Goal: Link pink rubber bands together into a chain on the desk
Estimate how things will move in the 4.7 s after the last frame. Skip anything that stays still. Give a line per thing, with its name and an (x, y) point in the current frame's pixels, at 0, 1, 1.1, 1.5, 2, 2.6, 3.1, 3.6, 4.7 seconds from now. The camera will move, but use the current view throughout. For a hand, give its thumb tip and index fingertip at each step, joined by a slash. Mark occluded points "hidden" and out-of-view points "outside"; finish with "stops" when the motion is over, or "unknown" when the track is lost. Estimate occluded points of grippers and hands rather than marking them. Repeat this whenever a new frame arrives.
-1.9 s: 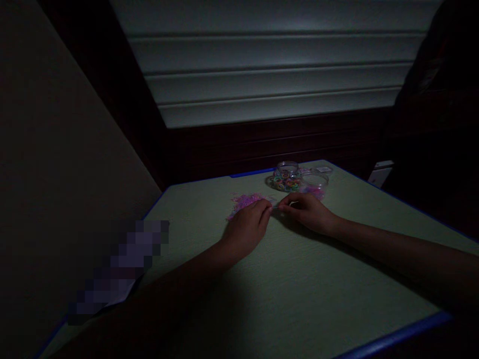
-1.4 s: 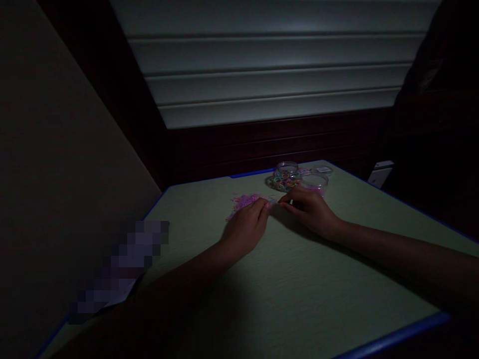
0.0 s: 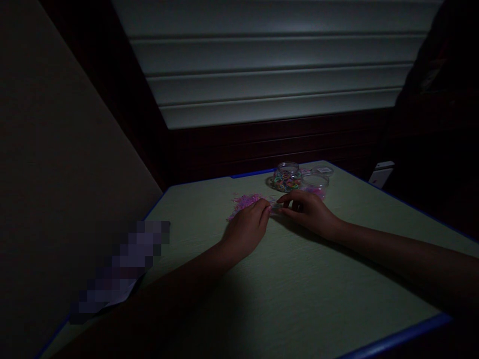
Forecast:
small bunch of pink rubber bands: (275, 205) (277, 204) (277, 205) (280, 207) (310, 175) (316, 179) hidden hidden hidden
right hand: (283, 210)/(278, 205) (284, 205)/(281, 208) (284, 206)/(281, 209) (292, 211)/(286, 212) (317, 176)/(314, 177) (323, 177)/(322, 178) (318, 180)/(316, 182) (293, 209)/(289, 210) (276, 214)/(276, 215)

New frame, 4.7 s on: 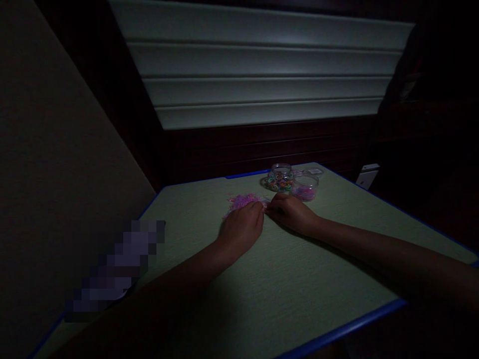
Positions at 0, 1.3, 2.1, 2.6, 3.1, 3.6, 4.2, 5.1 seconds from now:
right hand: (269, 212)/(269, 213) (284, 208)/(282, 209) (282, 213)/(280, 212) (281, 209)/(276, 207) stops

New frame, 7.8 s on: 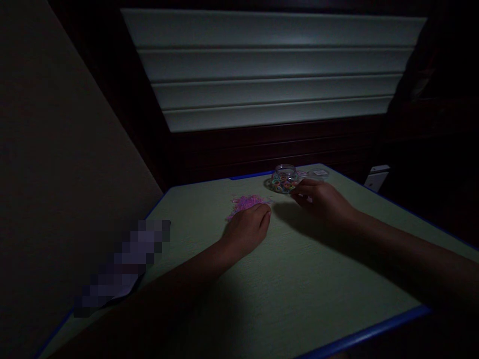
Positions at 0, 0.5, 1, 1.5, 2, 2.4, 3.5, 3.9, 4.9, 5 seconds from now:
left hand: (269, 215)/(271, 215) (263, 212)/(262, 214) (260, 215)/(259, 217) (259, 215)/(260, 216) (259, 216)/(261, 216) (259, 215)/(261, 217) (260, 215)/(262, 215) (260, 211)/(262, 209) (262, 212)/(262, 217) (262, 213)/(262, 218)
right hand: (298, 196)/(292, 198) (278, 214)/(273, 214) (270, 213)/(265, 209) (272, 212)/(268, 211) (274, 209)/(270, 211) (278, 210)/(272, 209) (277, 203)/(275, 207) (275, 204)/(272, 207) (273, 208)/(270, 211) (273, 208)/(271, 211)

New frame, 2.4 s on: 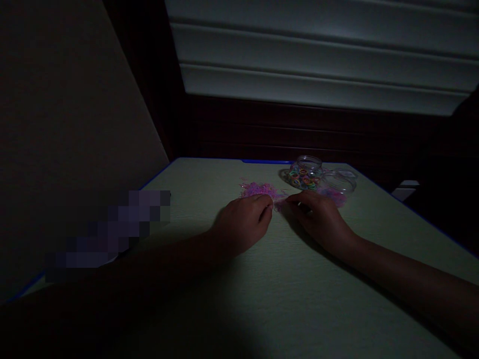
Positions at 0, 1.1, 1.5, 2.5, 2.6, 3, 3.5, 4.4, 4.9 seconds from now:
left hand: (271, 209)/(271, 211) (272, 208)/(273, 209) (273, 204)/(275, 202) (276, 206)/(274, 211) (275, 207)/(272, 212) (275, 208)/(272, 211) (275, 208)/(275, 209) stops

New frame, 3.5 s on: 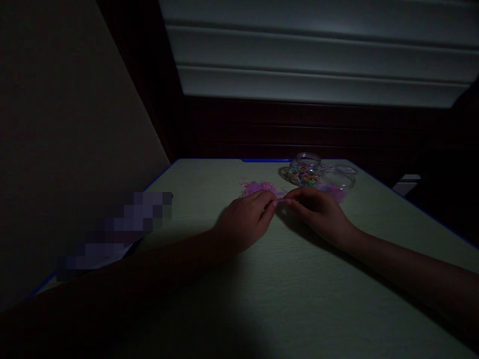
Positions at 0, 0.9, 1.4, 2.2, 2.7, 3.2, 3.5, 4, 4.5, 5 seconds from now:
small bunch of pink rubber bands: (281, 200) (282, 200) (281, 200) (302, 188) (342, 173) hidden hidden hidden hidden hidden
right hand: (289, 202)/(284, 203) (289, 202)/(286, 204) (289, 202)/(286, 203) (314, 194)/(306, 193) (352, 173)/(353, 177) (340, 177)/(334, 175) (301, 208)/(293, 205) (285, 210)/(279, 206) (285, 211)/(282, 209) (291, 209)/(288, 210)

